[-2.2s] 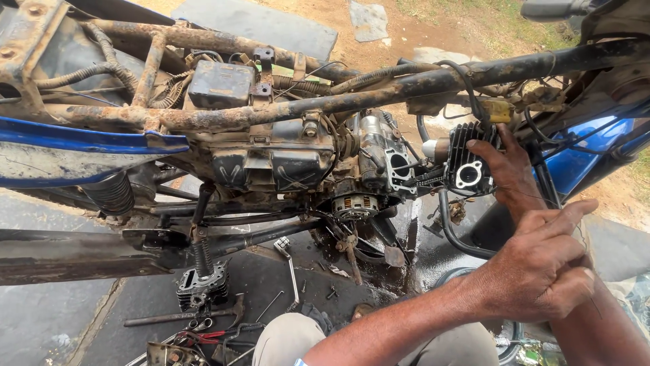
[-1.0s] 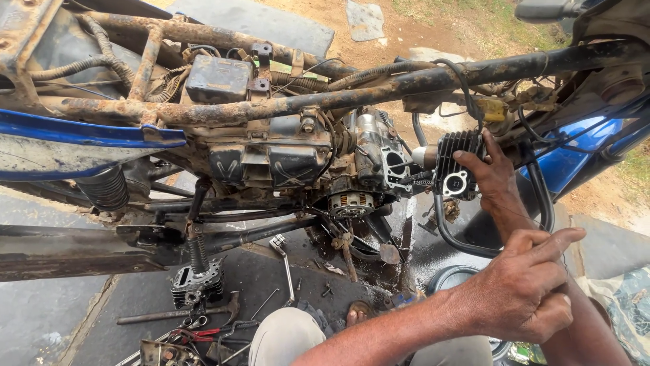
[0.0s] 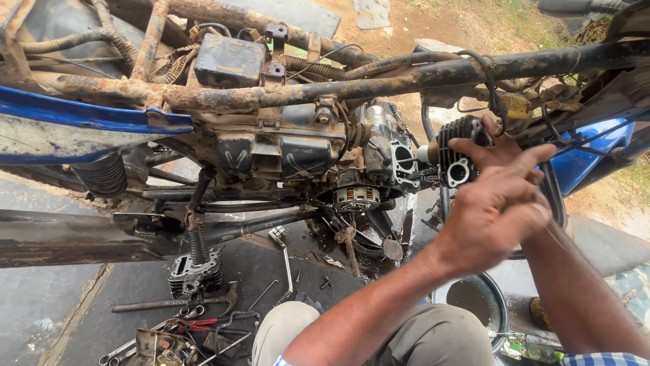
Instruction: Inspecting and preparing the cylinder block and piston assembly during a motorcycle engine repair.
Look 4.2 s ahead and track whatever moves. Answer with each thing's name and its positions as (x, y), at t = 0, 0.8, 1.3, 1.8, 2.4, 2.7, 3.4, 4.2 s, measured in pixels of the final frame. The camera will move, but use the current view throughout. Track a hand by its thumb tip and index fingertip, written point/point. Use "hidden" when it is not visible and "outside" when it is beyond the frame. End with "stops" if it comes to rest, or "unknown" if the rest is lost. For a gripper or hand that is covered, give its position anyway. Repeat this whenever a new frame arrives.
black finned cylinder block with piston: (460, 151) (470, 147) (475, 150) (472, 152) (465, 150) (474, 150) (472, 153) (466, 146)
metal timing chain: (429, 175) (429, 175) (429, 175) (429, 175) (429, 175) (429, 175) (446, 172) (435, 167)
left hand: (534, 213)/(535, 222) (614, 273)/(600, 267) (623, 276)/(612, 273) (580, 290)/(571, 288) (581, 289)/(583, 290) (592, 291)/(584, 276) (434, 189)/(436, 180) (425, 174)/(423, 176)
right hand: (462, 142)/(475, 126) (467, 138)/(491, 108) (474, 144)/(492, 116) (467, 150)/(488, 116) (460, 145)/(479, 114) (472, 141)/(490, 116) (471, 147)/(483, 120) (468, 136)/(480, 117)

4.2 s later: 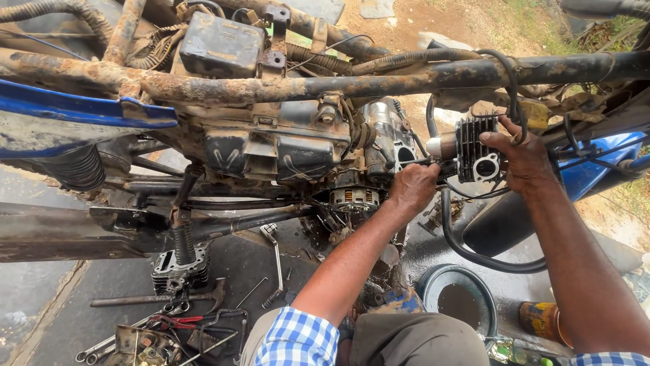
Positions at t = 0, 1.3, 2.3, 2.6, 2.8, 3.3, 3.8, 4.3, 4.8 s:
black finned cylinder block with piston: (479, 149) (460, 148) (442, 129) (443, 125) (448, 124) (446, 127) (478, 142) (477, 156) (474, 154)
left hand: (433, 176)/(430, 178) (426, 178)/(425, 180) (506, 139)/(509, 143) (505, 137)/(506, 140) (518, 138)/(512, 141) (513, 145)/(509, 145) (510, 137)/(514, 131) (512, 136)/(506, 142) (507, 133)/(507, 136)
right hand: (484, 140)/(496, 119) (468, 135)/(472, 118) (481, 126)/(477, 129) (476, 119)/(464, 130) (462, 131)/(465, 123) (465, 133)/(466, 138) (472, 135)/(476, 130) (483, 128)/(484, 130) (489, 126)/(486, 130)

